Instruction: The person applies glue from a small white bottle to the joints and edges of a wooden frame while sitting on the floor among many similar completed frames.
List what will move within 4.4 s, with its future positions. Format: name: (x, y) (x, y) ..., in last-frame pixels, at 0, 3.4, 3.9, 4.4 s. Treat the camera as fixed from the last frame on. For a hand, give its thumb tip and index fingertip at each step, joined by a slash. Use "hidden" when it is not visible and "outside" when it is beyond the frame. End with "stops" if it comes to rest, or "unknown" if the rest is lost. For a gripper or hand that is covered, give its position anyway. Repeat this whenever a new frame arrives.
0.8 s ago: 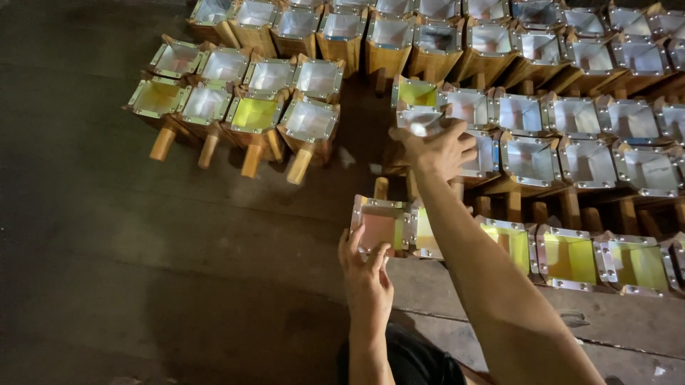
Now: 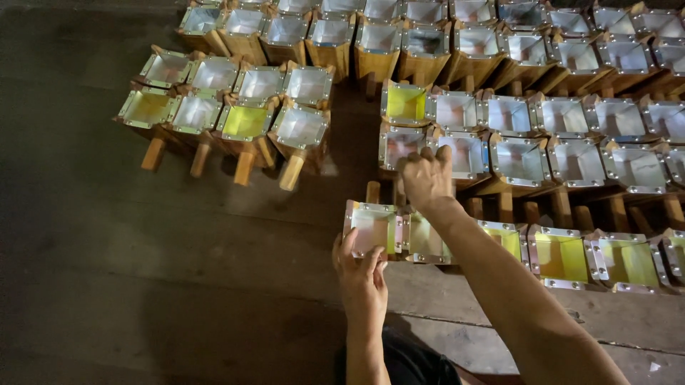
small white glue bottle: (401, 184) (397, 127) (451, 169) (456, 151)
right hand: (407, 175)/(404, 185) (380, 139)/(398, 146) (442, 175)/(460, 196) (450, 154)/(461, 163)

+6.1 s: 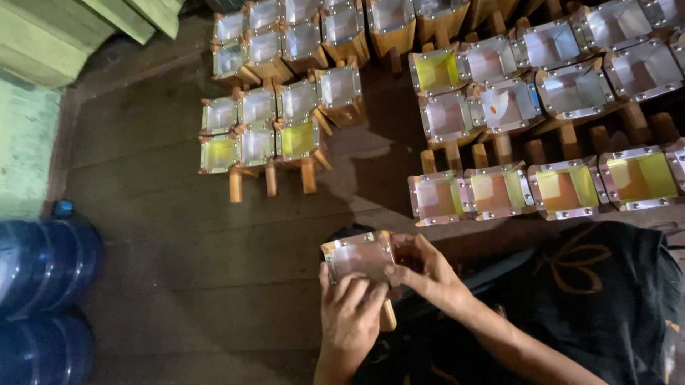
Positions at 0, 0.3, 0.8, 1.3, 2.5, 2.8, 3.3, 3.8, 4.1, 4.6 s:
small white glue bottle: (496, 105) (496, 105) (496, 105) (496, 105) (520, 114) (510, 165) (411, 272) (438, 255) (484, 237) (478, 232)
wooden frame with handle and metal-rimmed clear panel: (361, 267) (375, 261) (381, 264) (387, 270) (368, 235) (364, 226) (357, 228) (349, 211) (333, 188) (345, 205)
left hand: (383, 288)/(385, 283) (345, 279)/(333, 256) (356, 271)/(341, 245) (362, 277)/(341, 265) (341, 254)/(320, 232) (341, 250)/(322, 232) (356, 263)/(333, 255) (371, 260)/(362, 263) (343, 225)/(352, 232) (356, 242)/(354, 243)
right hand: (389, 269)/(388, 242) (405, 261)/(400, 237) (403, 264)/(403, 237) (407, 271)/(407, 243) (511, 116)/(529, 117) (515, 170)/(525, 165) (414, 286)/(412, 264) (442, 272)/(448, 249) (479, 248)/(493, 230) (475, 245)/(489, 227)

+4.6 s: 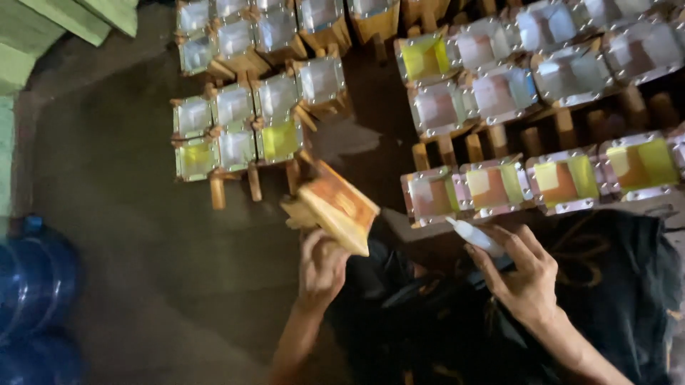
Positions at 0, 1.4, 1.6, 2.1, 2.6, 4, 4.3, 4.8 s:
small white glue bottle: (475, 236) (408, 273) (406, 264) (442, 255) (400, 254) (377, 250) stops
wooden frame with handle and metal-rimmed clear panel: (333, 207) (357, 212) (357, 211) (351, 213) (361, 213) (350, 204) stops
left hand: (346, 248)/(344, 250) (366, 256)/(339, 252) (365, 244)/(340, 246) (345, 240)/(315, 240) (362, 233)/(338, 232) stops
right hand: (472, 247)/(485, 228) (409, 281)/(409, 265) (406, 271)/(405, 259) (444, 255)/(446, 245) (405, 257)/(407, 249) (380, 254)/(380, 247) stops

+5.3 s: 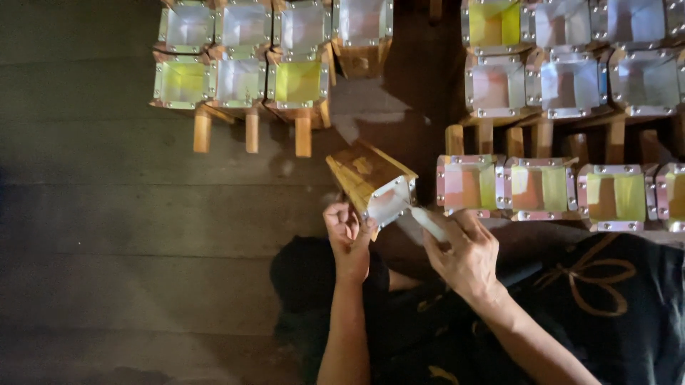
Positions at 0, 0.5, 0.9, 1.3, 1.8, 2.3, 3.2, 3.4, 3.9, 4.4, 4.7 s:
small white glue bottle: (428, 224) (426, 230) (426, 233) (426, 232) (428, 233) (429, 233) (506, 226) (505, 219) (532, 264) (586, 291) (589, 336)
wooden frame with handle and metal-rimmed clear panel: (371, 182) (374, 188) (378, 188) (377, 187) (378, 186) (378, 189) (376, 199) (357, 195) (349, 189) (376, 223) (434, 272)
left hand: (372, 219)/(347, 210) (370, 220)/(349, 213) (377, 219)/(354, 211) (379, 221)/(353, 210) (380, 223)/(356, 214) (380, 221)/(355, 212) (358, 205)/(340, 199) (334, 200)/(324, 199) (327, 201)/(320, 199) (348, 224)/(331, 219) (412, 283)/(389, 268)
right hand: (429, 228)/(431, 219) (421, 233)/(424, 224) (427, 234)/(428, 229) (425, 232)/(426, 227) (424, 234)/(426, 228) (428, 234)/(428, 229) (504, 240)/(512, 223) (499, 231)/(510, 217) (522, 278)/(547, 250) (573, 305)/(591, 285) (582, 350)/(602, 336)

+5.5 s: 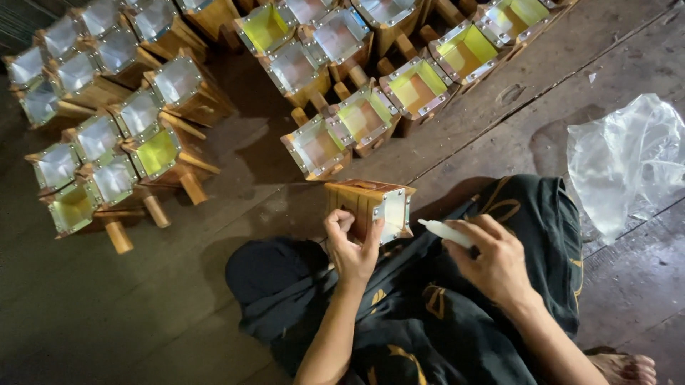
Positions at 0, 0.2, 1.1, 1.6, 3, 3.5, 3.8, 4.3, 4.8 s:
small white glue bottle: (447, 232) (434, 236) (418, 234) (416, 234) (429, 206) (424, 208) (423, 208) (453, 196) (440, 182)
wooden frame with handle and metal-rimmed clear panel: (368, 211) (365, 212) (364, 206) (365, 205) (372, 213) (373, 215) (373, 214) (377, 211) (393, 202)
left hand: (382, 220)/(346, 213) (379, 217)/(344, 210) (382, 214)/(349, 203) (387, 215)/(357, 201) (395, 209)/(372, 192) (394, 210)/(372, 194) (395, 210)/(372, 195) (385, 202)/(363, 189) (383, 182)/(374, 174)
right hand: (447, 238)/(447, 221) (434, 243)/(433, 229) (421, 239)/(418, 231) (419, 239)/(418, 233) (432, 210)/(431, 205) (431, 208)/(429, 209) (434, 206)/(429, 210) (454, 202)/(455, 189) (443, 182)/(439, 174)

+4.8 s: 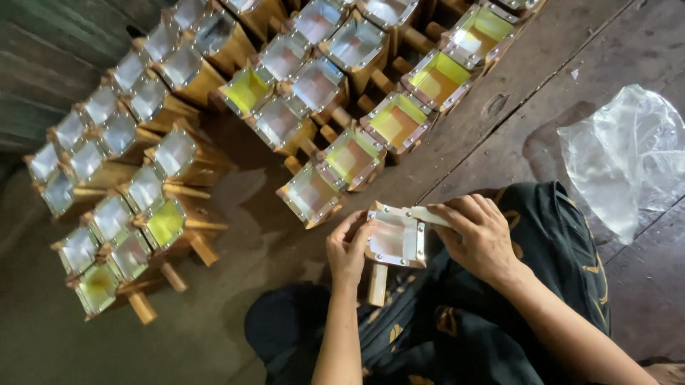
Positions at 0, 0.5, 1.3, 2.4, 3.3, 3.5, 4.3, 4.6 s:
small white glue bottle: (431, 216) (433, 227) (423, 230) (422, 230) (435, 238) (429, 239) stops
wooden frame with handle and metal-rimmed clear panel: (392, 238) (393, 262) (397, 266) (400, 265) (386, 261) stops
left hand: (377, 222)/(368, 213) (391, 225)/(392, 226) (397, 231)/(393, 235) (402, 228)/(396, 236) (374, 227)/(370, 233) (379, 230)/(373, 238) stops
right hand: (434, 215)/(428, 209) (441, 227)/(435, 224) (429, 231)/(419, 232) (420, 229)/(421, 230) (448, 239)/(438, 238) (441, 236)/(434, 239) (436, 236)/(429, 242) (435, 236)/(430, 242)

